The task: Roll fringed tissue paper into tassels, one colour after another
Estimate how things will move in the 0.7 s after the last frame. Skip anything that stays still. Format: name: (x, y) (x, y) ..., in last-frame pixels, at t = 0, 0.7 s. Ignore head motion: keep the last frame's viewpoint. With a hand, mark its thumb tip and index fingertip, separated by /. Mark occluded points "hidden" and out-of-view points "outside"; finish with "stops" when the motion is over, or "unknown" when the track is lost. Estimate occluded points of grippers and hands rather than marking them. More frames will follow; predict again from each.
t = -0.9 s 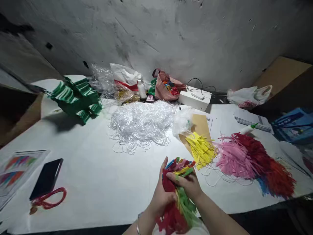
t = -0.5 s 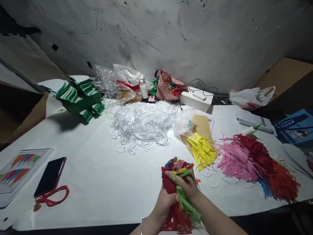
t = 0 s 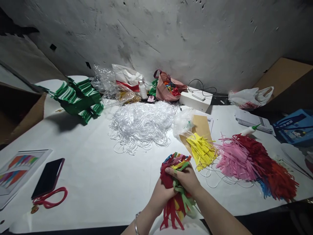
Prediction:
multicoloured tissue tassel bundle: (176, 186) (167, 184)
left hand: (182, 186)/(178, 170) (172, 186)/(171, 170)
right hand: (166, 169)/(167, 170) (168, 198)/(168, 166)

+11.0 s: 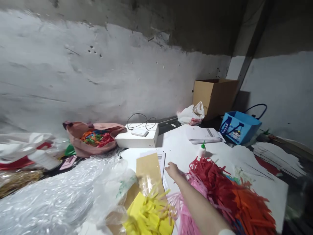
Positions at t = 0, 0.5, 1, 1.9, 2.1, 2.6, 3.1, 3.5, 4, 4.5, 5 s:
printed white cardboard packaging sleeve: (162, 170) (161, 161) outside hidden hidden hidden hidden hidden hidden hidden hidden
right hand: (165, 171)/(167, 168) (165, 148)/(167, 147) unknown

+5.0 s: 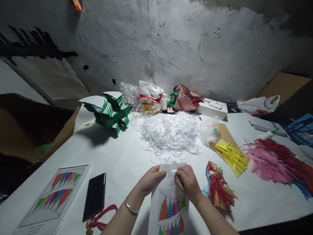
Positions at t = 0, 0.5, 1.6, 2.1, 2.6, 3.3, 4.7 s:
printed white cardboard packaging sleeve: (170, 208) (165, 187) (167, 204) (195, 205) (201, 194) (183, 196) (200, 212)
left hand: (167, 170)/(170, 170) (155, 163)/(158, 163) (157, 185)/(167, 186) (181, 184)/(186, 188) (191, 172)/(191, 180) (171, 175)/(174, 170) (196, 185)/(197, 177)
right hand: (178, 175)/(175, 175) (188, 182)/(186, 177) (180, 179)/(174, 172) (203, 172)/(194, 168) (203, 162)/(201, 166) (200, 161)/(195, 161) (200, 181)/(197, 177)

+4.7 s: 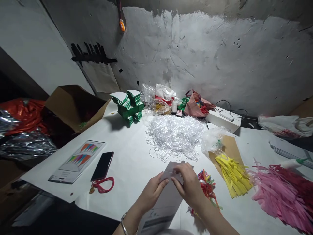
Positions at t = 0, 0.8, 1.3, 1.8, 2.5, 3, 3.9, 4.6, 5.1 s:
printed white cardboard packaging sleeve: (164, 201) (171, 196) (175, 193) (179, 189) (182, 187) (182, 196) (186, 200) (188, 197) (190, 198)
left hand: (169, 178)/(174, 173) (175, 190)/(170, 174) (166, 184)/(166, 177) (165, 182)/(165, 181) (167, 187)/(169, 185) (168, 183)/(170, 183) (165, 187)/(162, 183) (164, 184)/(157, 185) (164, 183)/(159, 184)
right hand: (174, 176)/(172, 172) (179, 181)/(179, 185) (189, 187)/(184, 178) (185, 184)/(183, 182) (190, 197)/(184, 191) (191, 199)/(189, 190) (208, 195)/(210, 193) (210, 195)/(211, 194) (211, 192)/(214, 197)

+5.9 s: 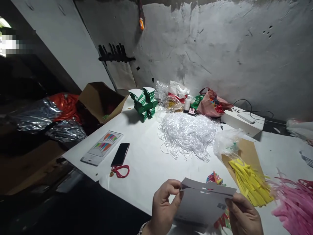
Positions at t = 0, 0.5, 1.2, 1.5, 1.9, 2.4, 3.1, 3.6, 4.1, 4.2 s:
printed white cardboard packaging sleeve: (202, 208) (199, 206) (201, 209) (200, 210) (206, 216) (207, 216) (206, 217) (202, 216) (202, 209) (202, 208)
left hand: (179, 192)/(178, 200) (184, 187)/(183, 189) (180, 183)/(182, 181) (180, 184)/(181, 182) (185, 186)/(188, 180) (192, 178)/(196, 172) (197, 166)/(200, 165) (199, 164)/(202, 160) (200, 160)/(203, 157) (200, 160)/(203, 156)
right hand: (229, 202)/(232, 197) (228, 200)/(230, 198) (227, 199)/(231, 211) (228, 200)/(229, 211) (232, 200)/(232, 209) (234, 193)/(227, 178) (218, 179)/(214, 167) (211, 171)/(204, 163) (212, 165)/(205, 158) (212, 165)/(205, 157)

